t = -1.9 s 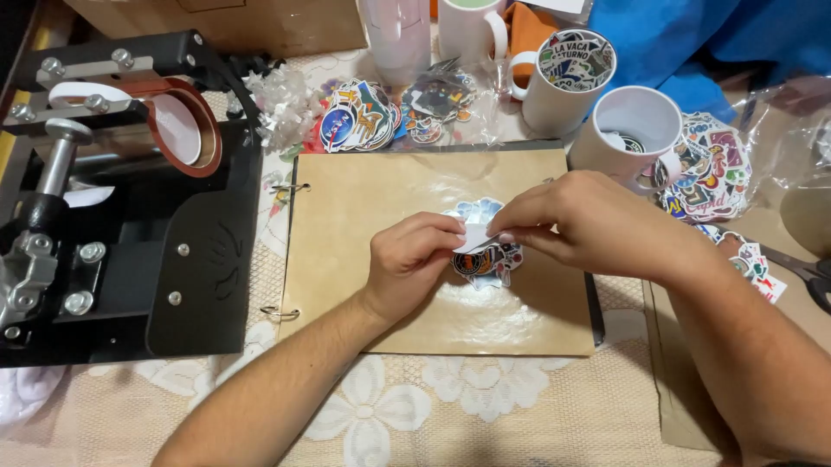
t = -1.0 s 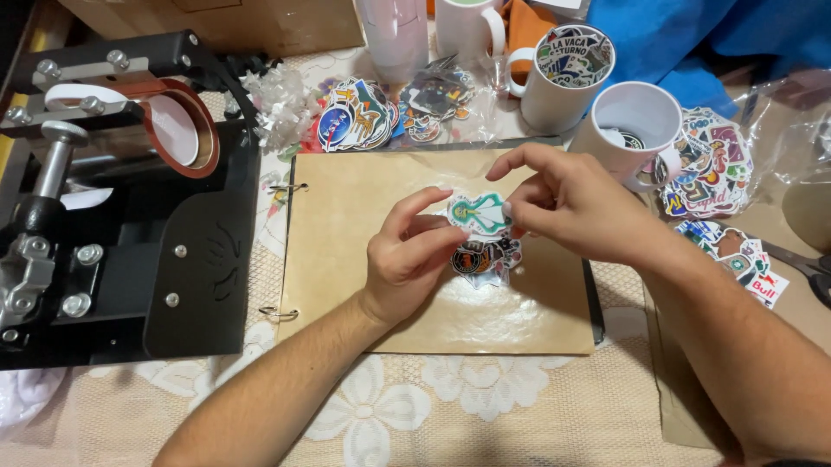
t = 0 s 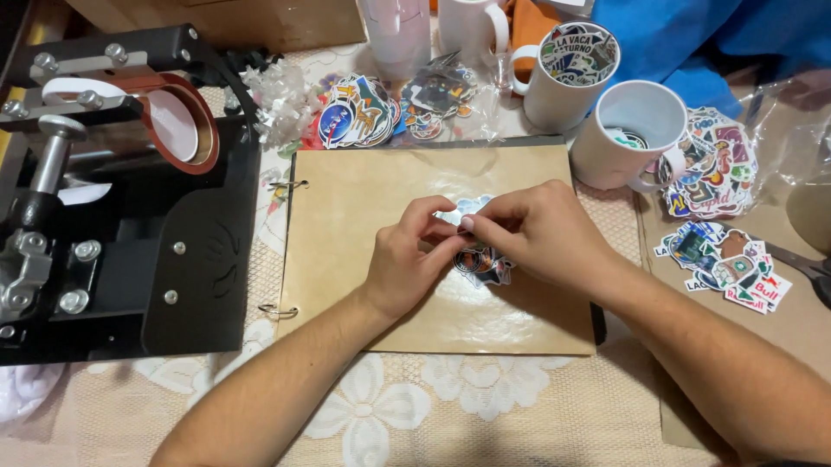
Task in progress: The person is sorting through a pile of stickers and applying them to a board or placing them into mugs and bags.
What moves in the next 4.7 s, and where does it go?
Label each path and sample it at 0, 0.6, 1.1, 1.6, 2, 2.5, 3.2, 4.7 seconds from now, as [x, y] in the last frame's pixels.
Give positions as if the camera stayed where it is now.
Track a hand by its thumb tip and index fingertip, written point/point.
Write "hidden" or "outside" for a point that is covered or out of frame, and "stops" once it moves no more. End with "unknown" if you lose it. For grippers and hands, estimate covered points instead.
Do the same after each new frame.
bunch of assorted stickers: [482, 257] [482, 257] [482, 257] [491, 239] [487, 239] [535, 235] [543, 219] [438, 227]
red lips sticker: [457, 226] [492, 212] hidden hidden hidden hidden hidden hidden
round green sticker: hidden [476, 238] [572, 130] [603, 136] [623, 141] [623, 141] [623, 141] hidden
dark navy sticker: hidden hidden hidden hidden hidden hidden [475, 197] [578, 134]
left hand: [466, 236]/[451, 207] [465, 239]/[462, 234] [453, 213]/[445, 206] [489, 301]/[474, 186] [494, 290]/[468, 182] [490, 280]/[469, 182] [443, 218]/[450, 198] [460, 226]/[469, 211]
right hand: [471, 221]/[471, 228] [491, 184]/[484, 194] [577, 124]/[585, 95] [514, 189]/[520, 157] [466, 249]/[495, 176] [470, 260]/[469, 201] [467, 213]/[466, 171] [590, 127]/[588, 108]

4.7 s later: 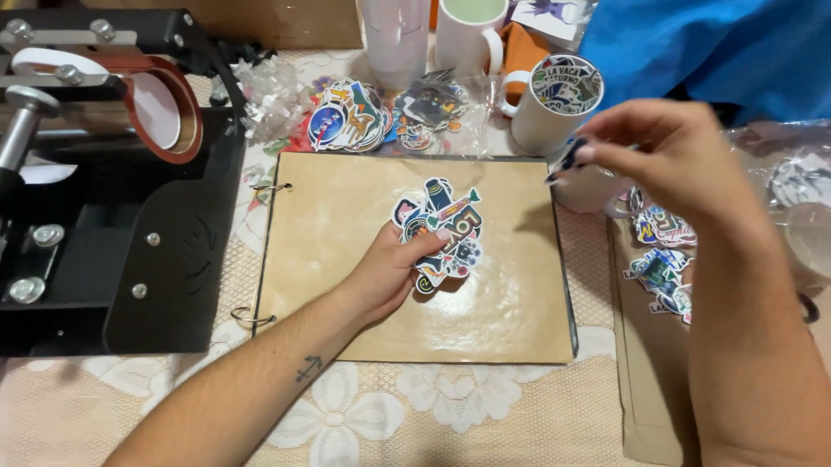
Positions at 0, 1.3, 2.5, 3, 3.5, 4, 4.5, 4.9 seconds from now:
bunch of assorted stickers: [439, 236] [438, 240] [436, 240] [434, 246] [437, 244] [447, 245] stops
narrow orange sticker with green tips: [454, 209] [450, 218] [447, 220] [446, 229] [669, 230] hidden hidden hidden
dark blue bottle-shaped sticker: [438, 196] [434, 203] [433, 200] [433, 212] [441, 216] [453, 218] [468, 219] [500, 201]
left hand: [450, 237]/[458, 223] [455, 234]/[460, 219] [438, 217]/[458, 214] [427, 216]/[455, 208] [426, 216]/[454, 210] [454, 252]/[464, 217] [463, 269]/[469, 236] [460, 265]/[470, 238]
right hand: [579, 153]/[578, 135] [472, 236]/[474, 216] [475, 220]/[466, 213] [471, 232]/[468, 224] [708, 220]/[691, 200] [635, 238]/[643, 229] [464, 225]/[453, 199] [506, 188]/[498, 166]

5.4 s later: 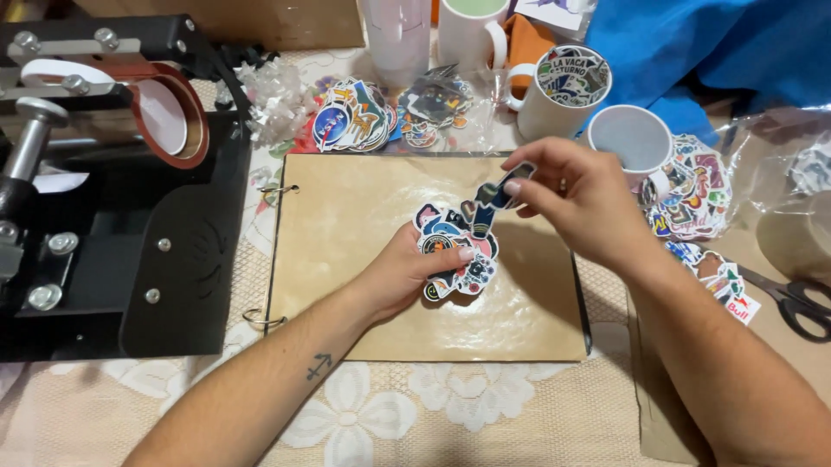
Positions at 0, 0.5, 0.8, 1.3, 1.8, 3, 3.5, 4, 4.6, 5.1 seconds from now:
dark blue bottle-shaped sticker: [499, 196] [628, 138] [606, 149] [606, 149] hidden hidden hidden hidden hidden hidden
round black and orange sticker: [438, 246] [437, 241] [446, 241] [467, 241] [525, 217] [708, 281] [708, 281] hidden hidden hidden
orange lettered sticker: hidden hidden hidden hidden [467, 232] [475, 234] [496, 210] [616, 229] [731, 206] hidden
gray-brown sticker with white border: hidden hidden hidden hidden hidden hidden [504, 237] [640, 260] [710, 295] [710, 295]
left hand: [474, 254]/[478, 240] [450, 254]/[460, 234] [470, 252]/[476, 233] [482, 283]/[479, 239] [481, 258]/[478, 234] [478, 271]/[478, 238] [476, 257]/[474, 235] [466, 255]/[475, 241] [468, 254]/[475, 241] [450, 218]/[475, 235]
right hand: [507, 186]/[504, 170] [638, 123]/[631, 104] [485, 239]/[480, 195] [473, 242]/[481, 227] [529, 217]/[516, 203] [485, 243]/[486, 219] [494, 223]/[478, 216] [626, 241]/[604, 241] [717, 219]/[717, 210] [593, 125]/[614, 123]

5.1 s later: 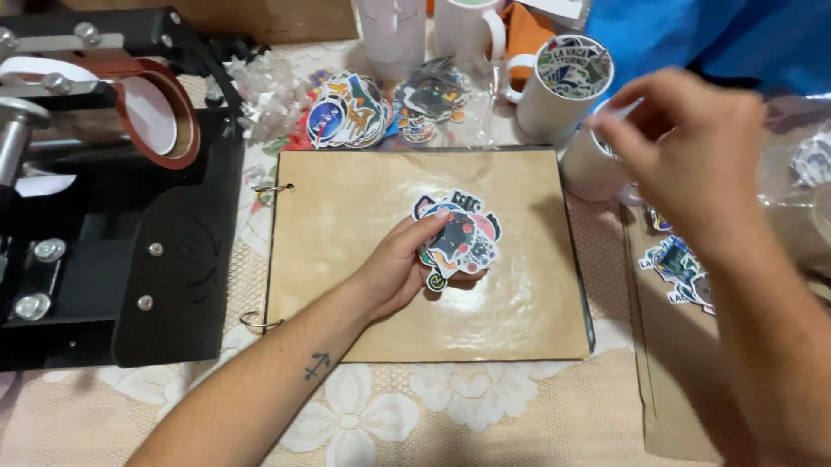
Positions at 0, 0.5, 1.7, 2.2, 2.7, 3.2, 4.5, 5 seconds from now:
bunch of assorted stickers: [456, 239] [441, 227] [446, 221] [451, 223] [458, 225] [449, 226] [451, 221] [445, 224]
brown dog face sticker: hidden hidden hidden [465, 222] [465, 227] [463, 227] [644, 117] [615, 147]
left hand: [447, 215]/[473, 231] [449, 267]/[460, 221] [451, 229]/[452, 216] [457, 229]/[473, 219] [460, 253]/[471, 222] [454, 246]/[463, 217] [437, 202]/[468, 212] [475, 250]/[479, 214]
right hand: [592, 116]/[614, 114] [458, 251]/[453, 216] [471, 268]/[466, 231] [496, 219]/[472, 198] [638, 113]/[634, 85] [471, 245]/[477, 217] [662, 112]/[657, 101] [464, 249]/[453, 208]

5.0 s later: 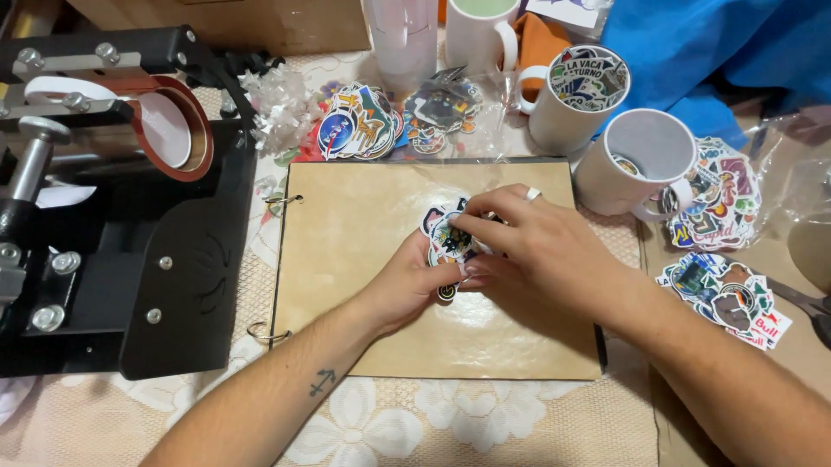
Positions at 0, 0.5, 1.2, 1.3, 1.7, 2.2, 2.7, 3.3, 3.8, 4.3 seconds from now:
round dark green patterned sticker: [452, 235] [471, 219] hidden hidden hidden hidden hidden hidden hidden hidden
purple and white figure sticker: [459, 255] [463, 258] [458, 256] [459, 249] [457, 247] [468, 255] [582, 151] [624, 165] stops
left hand: [479, 267]/[484, 229] [467, 280]/[485, 237] [445, 236]/[449, 235] [443, 234]/[443, 235] [443, 233]/[451, 231] [446, 237]/[459, 227] [455, 246]/[472, 231] [443, 225]/[475, 224] [445, 225]/[466, 230] [473, 255]/[473, 232]
right hand: [467, 267]/[457, 225] [496, 227]/[481, 212] [471, 275]/[462, 244] [469, 268]/[467, 226] [468, 268]/[451, 231] [468, 271]/[477, 245] [598, 151]/[573, 147] [503, 219]/[497, 203] [474, 256]/[468, 226] [481, 232]/[478, 221]

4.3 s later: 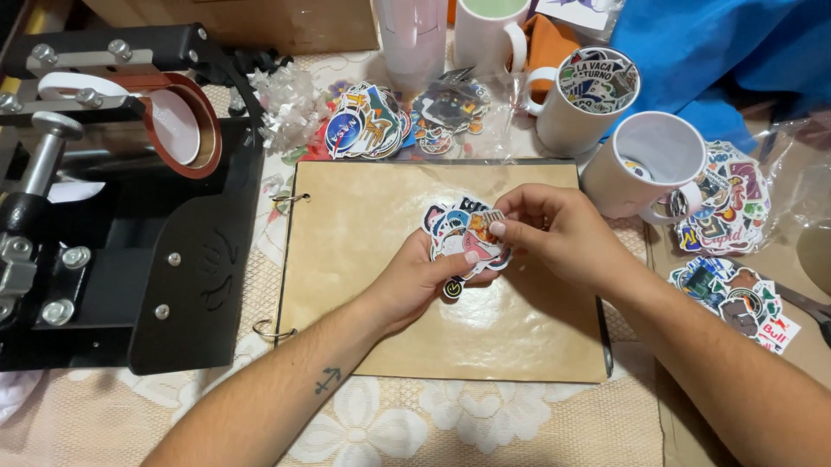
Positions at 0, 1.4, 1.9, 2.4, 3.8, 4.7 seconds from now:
bunch of assorted stickers: [465, 241] [463, 245] [461, 244] [461, 244] [448, 240] [448, 239]
orange and brown striped sticker: [486, 227] [665, 133] [645, 140] hidden hidden hidden
white animal sticker: hidden [452, 264] [451, 264] [445, 258] [451, 251] [458, 235]
left hand: [481, 256]/[481, 233] [461, 235]/[481, 250] [458, 232]/[478, 247] [436, 209]/[482, 225] [432, 214]/[465, 226] [444, 241]/[449, 241]
right hand: [490, 233]/[487, 222] [677, 116]/[680, 127] [656, 122]/[650, 136] [638, 112]/[637, 100] [460, 273]/[465, 244] [470, 247]/[461, 233]

